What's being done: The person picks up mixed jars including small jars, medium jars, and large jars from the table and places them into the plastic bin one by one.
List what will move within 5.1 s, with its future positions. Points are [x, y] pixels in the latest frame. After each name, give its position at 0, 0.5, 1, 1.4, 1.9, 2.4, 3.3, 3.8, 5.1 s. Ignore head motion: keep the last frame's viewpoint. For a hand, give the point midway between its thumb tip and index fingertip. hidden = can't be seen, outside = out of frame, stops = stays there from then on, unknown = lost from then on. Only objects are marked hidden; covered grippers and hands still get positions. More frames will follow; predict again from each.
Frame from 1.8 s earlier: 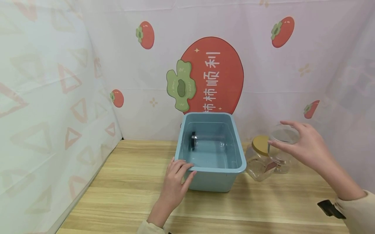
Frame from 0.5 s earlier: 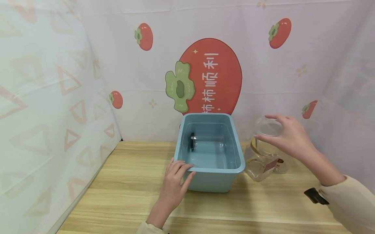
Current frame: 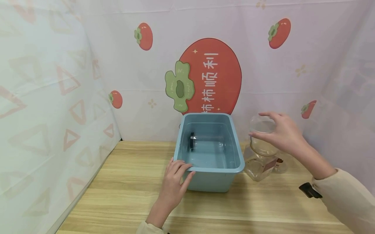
small clear jar with clear lid: [263, 135] [259, 134] [254, 131] [250, 129] [247, 128] [242, 127] [235, 127] [231, 127] [222, 130]
right hand: [256, 124] [251, 122] [246, 121] [243, 119] [239, 118] [234, 117] [227, 117] [222, 118] [214, 121]

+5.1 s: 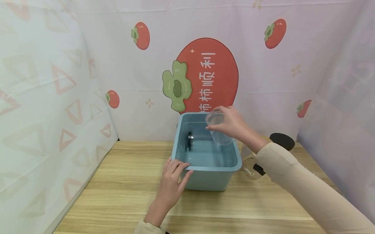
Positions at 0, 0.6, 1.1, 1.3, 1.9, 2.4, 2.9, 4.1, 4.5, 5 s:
small clear jar with clear lid: [219, 128] [215, 128] [213, 128] [212, 129] [210, 129] [194, 155] stops
right hand: [211, 120] [207, 120] [205, 121] [205, 121] [203, 122] [203, 122] [208, 122] [216, 124] [219, 125] [223, 126]

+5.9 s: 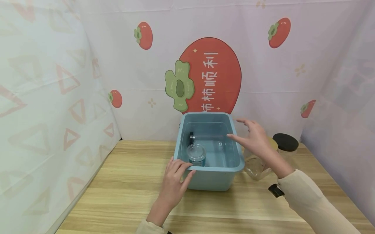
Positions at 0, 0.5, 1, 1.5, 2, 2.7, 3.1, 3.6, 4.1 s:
right hand: [233, 128] [238, 131] [243, 133] [247, 135] [251, 137] [256, 140] [258, 143] [260, 145] [261, 147]

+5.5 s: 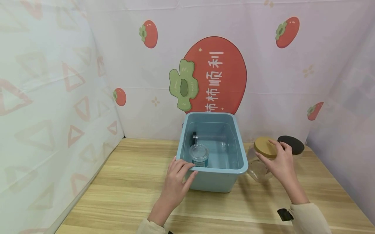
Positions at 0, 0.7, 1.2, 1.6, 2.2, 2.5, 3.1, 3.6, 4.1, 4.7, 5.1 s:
large clear jar with yellow lid: [262, 160] [261, 161] [260, 161] [260, 161] [260, 162] [261, 162] [264, 163] [267, 164] [269, 163] [273, 162] [275, 160]

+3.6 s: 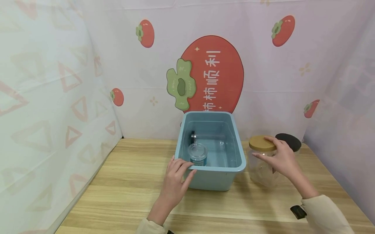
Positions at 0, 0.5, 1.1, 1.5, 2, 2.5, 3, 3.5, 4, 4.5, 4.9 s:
large clear jar with yellow lid: [264, 162] [267, 161] [270, 160] [272, 158] [273, 155] [275, 152] [276, 148] [275, 145] [276, 142] [276, 138] [276, 135]
right hand: [261, 147] [262, 146] [264, 144] [264, 142] [265, 139] [266, 135] [266, 132] [266, 130] [267, 126] [266, 123] [265, 119]

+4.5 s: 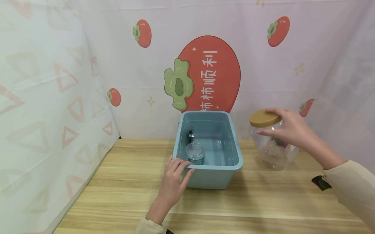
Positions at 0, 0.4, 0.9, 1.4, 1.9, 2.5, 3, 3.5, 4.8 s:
large clear jar with yellow lid: [272, 137] [272, 134] [270, 130] [268, 127] [267, 124] [264, 121] [259, 120] [252, 119] [241, 118]
right hand: [262, 122] [261, 118] [258, 114] [257, 111] [256, 108] [252, 105] [247, 104] [241, 103] [229, 103]

